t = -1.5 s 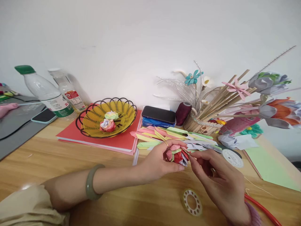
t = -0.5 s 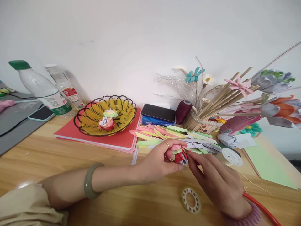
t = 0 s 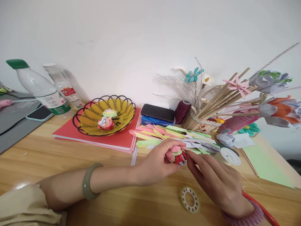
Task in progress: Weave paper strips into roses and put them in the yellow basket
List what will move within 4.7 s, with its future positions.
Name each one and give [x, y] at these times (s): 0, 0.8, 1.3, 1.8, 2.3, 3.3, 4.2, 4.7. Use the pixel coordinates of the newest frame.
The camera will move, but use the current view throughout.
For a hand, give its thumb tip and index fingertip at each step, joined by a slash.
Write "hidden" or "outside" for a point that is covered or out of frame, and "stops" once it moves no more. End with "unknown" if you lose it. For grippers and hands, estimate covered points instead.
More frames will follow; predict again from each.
multicolored paper rose with red petals: [175, 155] [176, 152] [174, 149] [173, 148] [177, 153] [177, 150] [177, 152] [177, 152]
left hand: [183, 168]/[187, 147] [181, 149]/[181, 142] [176, 139]/[177, 143] [171, 131]/[178, 145] [174, 138]/[182, 150] [187, 163]/[180, 141] [187, 167]/[181, 143] [187, 168]/[180, 144]
right hand: [189, 159]/[188, 152] [197, 147]/[196, 152] [187, 155]/[182, 158] [188, 153]/[189, 166] [188, 154]/[185, 154] [189, 149]/[189, 148] [188, 152]/[185, 154] [190, 153]/[188, 149]

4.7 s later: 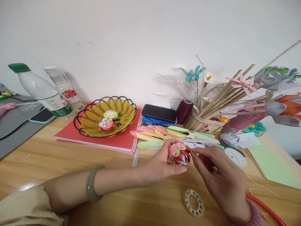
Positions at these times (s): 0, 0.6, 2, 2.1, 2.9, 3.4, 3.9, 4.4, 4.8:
left hand: [190, 170]/[182, 145] [191, 171]/[182, 146] [193, 169]/[184, 147] [192, 163]/[186, 151] [179, 143]/[186, 149] [179, 143]/[185, 142] [179, 144]/[184, 140] [179, 143]/[182, 140] [177, 139]/[185, 147]
right hand: [193, 154]/[190, 150] [191, 158]/[187, 153] [192, 155]/[190, 154] [197, 151]/[193, 152] [190, 165]/[184, 160] [192, 162]/[189, 158] [190, 161]/[191, 159] [186, 156]/[185, 159] [188, 160]/[184, 157]

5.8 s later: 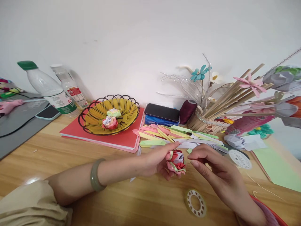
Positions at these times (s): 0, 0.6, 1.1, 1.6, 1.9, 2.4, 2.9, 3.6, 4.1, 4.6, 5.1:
multicolored paper rose with red petals: [176, 162] [175, 164] [176, 165] [175, 165] [175, 165] [175, 165] [175, 166] [175, 164] [176, 154] [178, 154] [176, 162]
left hand: [179, 136]/[182, 167] [183, 144]/[177, 163] [186, 145]/[180, 165] [182, 145]/[179, 164] [183, 145]/[180, 164] [183, 143]/[178, 166] [184, 146]/[180, 165] [182, 141]/[178, 166] [179, 135]/[181, 151] [179, 137]/[181, 149] [177, 137]/[186, 157]
right hand: [191, 160]/[188, 161] [189, 174]/[182, 169] [182, 167]/[182, 176] [184, 169]/[178, 171] [184, 169]/[180, 172] [186, 170]/[179, 171] [181, 169]/[181, 177] [184, 167]/[179, 171] [188, 157]/[185, 165] [187, 158]/[187, 166] [190, 165]/[183, 158]

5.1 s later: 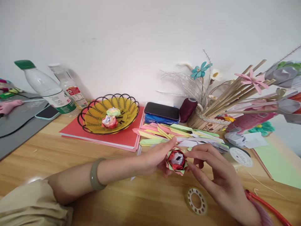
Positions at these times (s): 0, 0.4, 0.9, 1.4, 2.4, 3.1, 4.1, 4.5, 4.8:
multicolored paper rose with red petals: [176, 161] [183, 154] [179, 156] [180, 159] [178, 157] stops
left hand: [177, 135]/[187, 156] [182, 143]/[189, 146] [175, 132]/[184, 159] [179, 137]/[184, 161] [176, 134]/[181, 157] [172, 132]/[181, 158] [173, 135]/[182, 162] [173, 135]/[183, 160] [173, 135]/[183, 159]
right hand: [190, 164]/[184, 157] [192, 156]/[193, 157] [188, 159]/[186, 160] [190, 168]/[187, 167] [185, 163]/[184, 163] [186, 163]/[182, 160] [187, 163]/[184, 166] [190, 163]/[181, 162] [186, 165]/[182, 165]

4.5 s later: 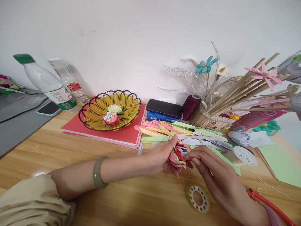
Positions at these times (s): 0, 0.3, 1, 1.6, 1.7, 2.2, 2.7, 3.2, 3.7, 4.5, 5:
multicolored paper rose with red petals: [179, 156] [179, 156] [179, 156] [178, 157] [178, 156] [178, 158] [182, 151] [185, 151] [185, 151] [185, 148] [184, 150]
left hand: [176, 132]/[186, 158] [176, 132]/[185, 157] [179, 135]/[183, 153] [179, 132]/[183, 150] [179, 133]/[183, 151] [182, 135]/[183, 155] [183, 137]/[186, 141] [180, 132]/[193, 151] [182, 137]/[191, 143] [183, 136]/[187, 138] [183, 137]/[186, 140]
right hand: [193, 161]/[184, 160] [189, 163]/[185, 163] [190, 166]/[182, 163] [187, 165]/[182, 165] [188, 164]/[182, 164] [185, 166]/[184, 169] [191, 157]/[188, 160] [199, 160]/[192, 152] [192, 158]/[191, 153] [192, 155]/[192, 157] [189, 155]/[189, 158]

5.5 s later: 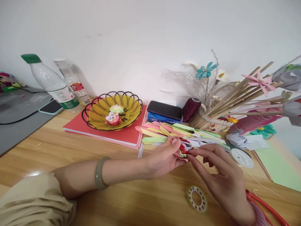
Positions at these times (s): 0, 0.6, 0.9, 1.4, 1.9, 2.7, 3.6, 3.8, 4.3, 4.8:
left hand: [183, 137]/[185, 141] [184, 139]/[189, 147] [185, 140]/[182, 143] [187, 140]/[182, 145] [185, 139]/[181, 143] [183, 139]/[181, 144] [177, 133]/[192, 145] [186, 143]/[190, 149] [198, 173]/[185, 142] [198, 172]/[190, 155]
right hand: [193, 155]/[190, 152] [194, 163]/[190, 159] [190, 157]/[190, 160] [190, 159]/[189, 160] [190, 159]/[187, 154] [188, 158]/[186, 160] [197, 160]/[193, 156] [198, 159]/[195, 154] [193, 163]/[191, 161] [192, 166]/[189, 164]

